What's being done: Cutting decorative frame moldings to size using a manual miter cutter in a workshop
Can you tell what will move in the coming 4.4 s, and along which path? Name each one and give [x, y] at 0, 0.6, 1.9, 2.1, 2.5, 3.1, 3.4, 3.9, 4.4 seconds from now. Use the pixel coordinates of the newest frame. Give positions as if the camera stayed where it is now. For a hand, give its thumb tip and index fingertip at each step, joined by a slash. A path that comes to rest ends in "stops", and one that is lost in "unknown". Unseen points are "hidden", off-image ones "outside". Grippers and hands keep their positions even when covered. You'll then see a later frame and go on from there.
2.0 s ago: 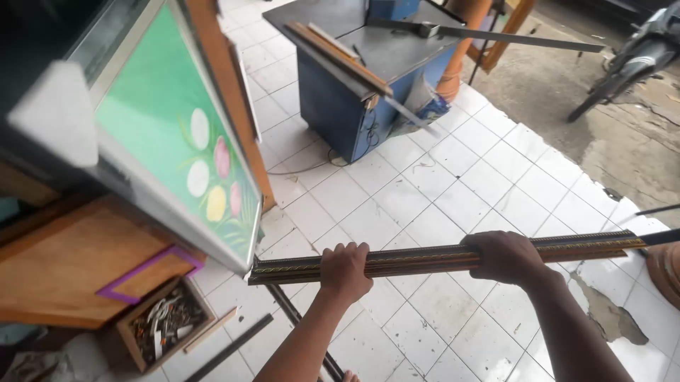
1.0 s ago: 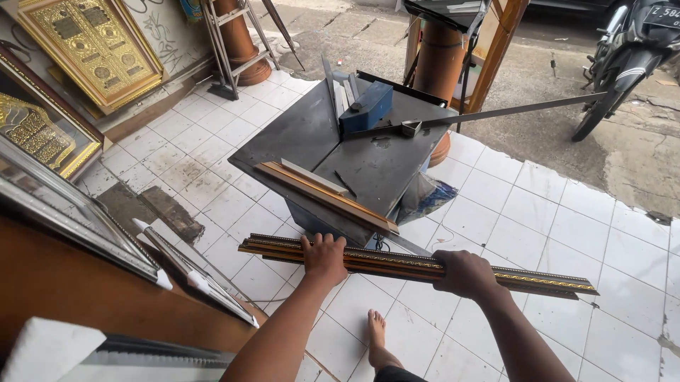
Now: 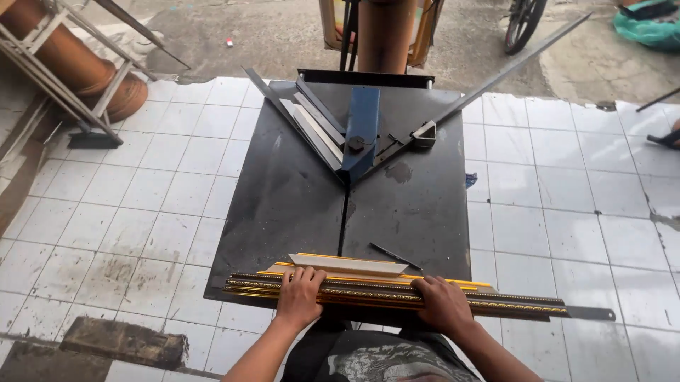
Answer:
bundle of black and gold moldings: [388, 296] [358, 300] stops
black and gold molding strip: hidden hidden [308, 187] [296, 174] [294, 145] [288, 137] [285, 133] [284, 132] [290, 116]
dark sliding miter cutter tabletop: [346, 191] [346, 191] [346, 191] [346, 191] [346, 191] [346, 191] [346, 191] [350, 193] [354, 173]
left hand: [312, 302]/[323, 279] [306, 293]/[304, 275] [322, 204]/[307, 195] [324, 203]/[306, 184] [318, 181]/[305, 161] [321, 203]/[322, 178] [321, 201]/[319, 173] [318, 201]/[319, 172] [320, 181]/[323, 154]
right hand: [424, 309]/[414, 288] [386, 309]/[386, 286] [352, 222]/[349, 222] [340, 215]/[332, 215] [369, 218]/[371, 214] [370, 208]/[377, 193] [371, 209]/[379, 193] [371, 209]/[380, 194] [373, 189]/[382, 173]

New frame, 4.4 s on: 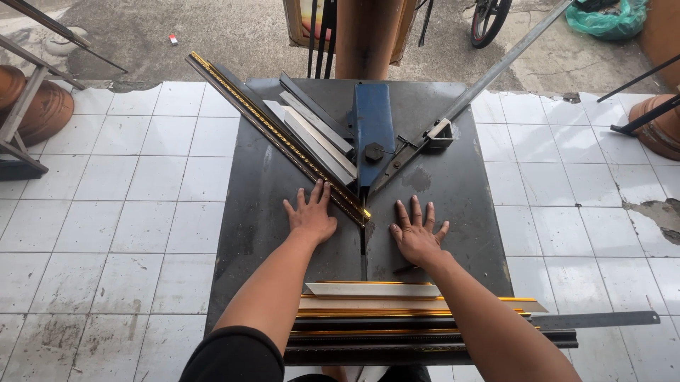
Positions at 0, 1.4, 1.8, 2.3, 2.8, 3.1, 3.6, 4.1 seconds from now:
black and gold molding strip: [279, 140] [277, 167] [277, 163] [278, 137] [276, 166] [281, 171] stops
small gold molding offcut: hidden [426, 231] [426, 226] [420, 198] [423, 230] [440, 248] hidden hidden
dark sliding miter cutter tabletop: [363, 204] [364, 231] [364, 227] [363, 199] [364, 229] [358, 222] stops
left hand: [328, 220]/[326, 186] [330, 255]/[327, 213] [330, 249]/[329, 210] [330, 216]/[328, 184] [328, 251]/[326, 216] [357, 281]/[359, 252] [501, 233]/[513, 218] [496, 205]/[507, 190]
right hand: [392, 223]/[398, 202] [412, 249]/[416, 231] [411, 244]/[414, 223] [407, 216]/[410, 196] [409, 250]/[414, 229] [439, 253]/[434, 248] [544, 235]/[536, 229] [465, 191]/[456, 191]

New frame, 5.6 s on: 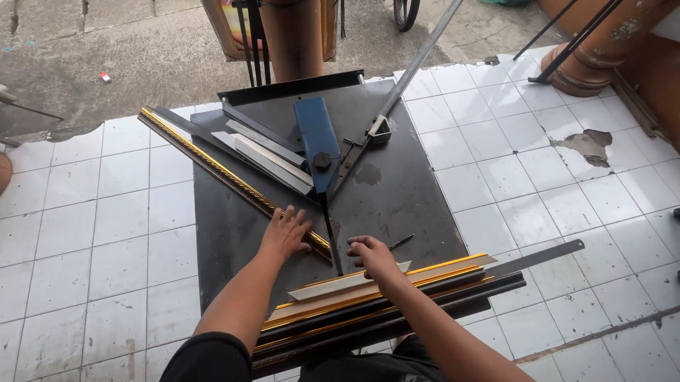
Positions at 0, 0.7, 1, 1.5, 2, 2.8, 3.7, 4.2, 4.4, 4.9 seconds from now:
black and gold molding strip: [236, 183] [366, 161] [339, 53] [404, 243] [388, 251] [399, 252] [393, 248] [393, 242] [405, 242] [404, 244]
long beige mitered molding: [377, 291] [377, 291] [377, 291] [377, 291] [375, 293] [382, 285] [436, 248] [452, 135] [418, 174] [402, 232]
left hand: [307, 247]/[309, 224] outside outside [246, 280]/[274, 258] [257, 295]/[283, 272] [271, 293]/[295, 272] [268, 276]/[290, 260] [285, 244]/[292, 240] [291, 244]/[296, 238] [300, 243]/[295, 244]
right hand: [354, 246]/[349, 243] [450, 53]/[422, 52] [394, 109]/[391, 65] [405, 247]/[402, 242] [428, 275]/[427, 267] [433, 267]/[429, 265] [426, 244]/[432, 242] [455, 152]/[438, 155] [416, 173]/[411, 174] [384, 233]/[398, 239]

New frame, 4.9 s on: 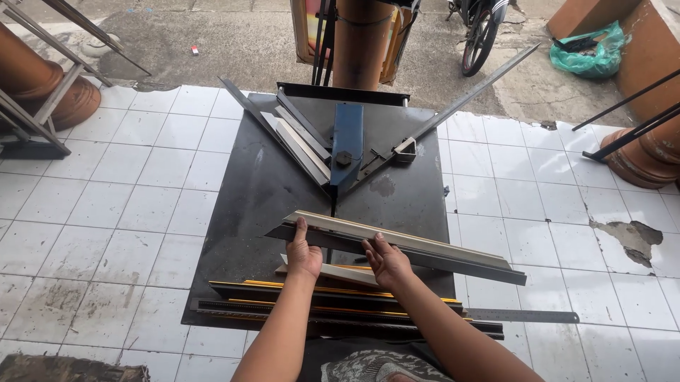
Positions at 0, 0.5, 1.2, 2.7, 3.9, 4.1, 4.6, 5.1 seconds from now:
black and gold molding strip: [395, 255] [387, 271] [385, 267] [378, 253] stops
long beige mitered molding: [395, 240] [375, 256] [370, 249] [367, 241] [365, 242] [365, 241] [366, 241] [323, 226]
black pen: hidden hidden hidden [406, 260] [401, 260] [402, 260] [402, 260] [357, 225]
left hand: [302, 221]/[297, 222] [278, 250]/[278, 249] [280, 236]/[281, 232] [289, 203]/[297, 199] stops
right hand: [377, 232]/[390, 247] [389, 226]/[389, 224] [388, 228]/[374, 223] [386, 248]/[389, 245] [382, 245]/[383, 242] [385, 245]/[383, 241] [385, 246]/[383, 241] [342, 217]/[332, 206]

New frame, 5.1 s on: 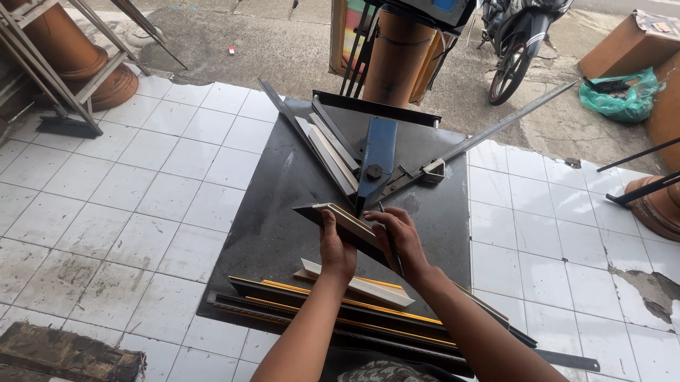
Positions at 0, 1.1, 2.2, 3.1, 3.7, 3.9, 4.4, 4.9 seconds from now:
black and gold molding strip: [406, 271] [398, 271] [400, 271] [400, 270] [374, 242] [368, 237] [341, 218] [322, 219]
long beige mitered molding: [368, 233] [381, 247] [383, 247] [381, 244] [363, 227] [355, 221] [328, 201] [302, 201]
black pen: [391, 238] [399, 257] [404, 260] [402, 257] [437, 255] [424, 251] [398, 232] [453, 211]
left hand: [325, 210]/[328, 207] [312, 211]/[317, 210] [316, 208]/[319, 207] [313, 207]/[316, 208] [243, 175]/[252, 182] [280, 189]/[290, 191] [326, 199]/[331, 202] [294, 191]/[308, 196]
right hand: [376, 227]/[367, 215] [371, 247]/[368, 241] [374, 246]/[371, 242] [376, 250]/[372, 245] [408, 253]/[406, 250] [398, 247]/[397, 246] [375, 229]/[377, 232] [422, 223]/[415, 222]

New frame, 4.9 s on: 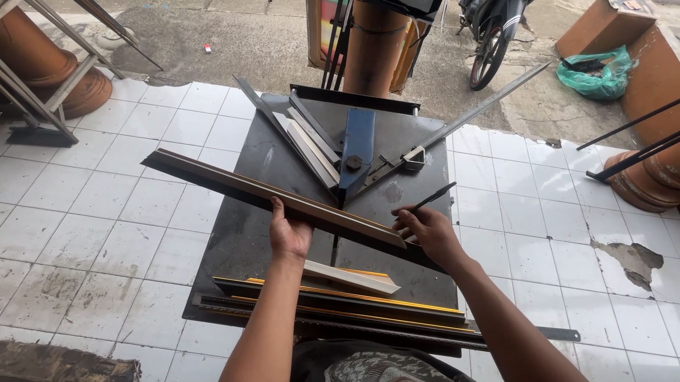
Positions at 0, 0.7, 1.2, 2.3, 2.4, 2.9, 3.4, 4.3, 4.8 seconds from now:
black and gold molding strip: [301, 214] [294, 209] [293, 211] [290, 212] [292, 212] [292, 212] [292, 214] [327, 270] [332, 287]
long beige mitered molding: [279, 197] [277, 193] [276, 195] [272, 196] [272, 195] [273, 195] [273, 196] [289, 263] [310, 282]
left hand: [269, 188]/[285, 193] [265, 182]/[281, 187] [265, 184]/[281, 188] [263, 184]/[278, 189] [262, 185]/[278, 189] [265, 185]/[280, 191] [265, 186]/[281, 193] [297, 237]/[291, 269] [300, 274]/[305, 294]
right hand: [401, 212]/[395, 211] [404, 230]/[405, 227] [404, 229]/[406, 226] [401, 229]/[402, 228] [399, 230]/[401, 229] [401, 229]/[403, 227] [401, 229]/[404, 227] [386, 265]/[387, 264] [385, 283]/[390, 289]

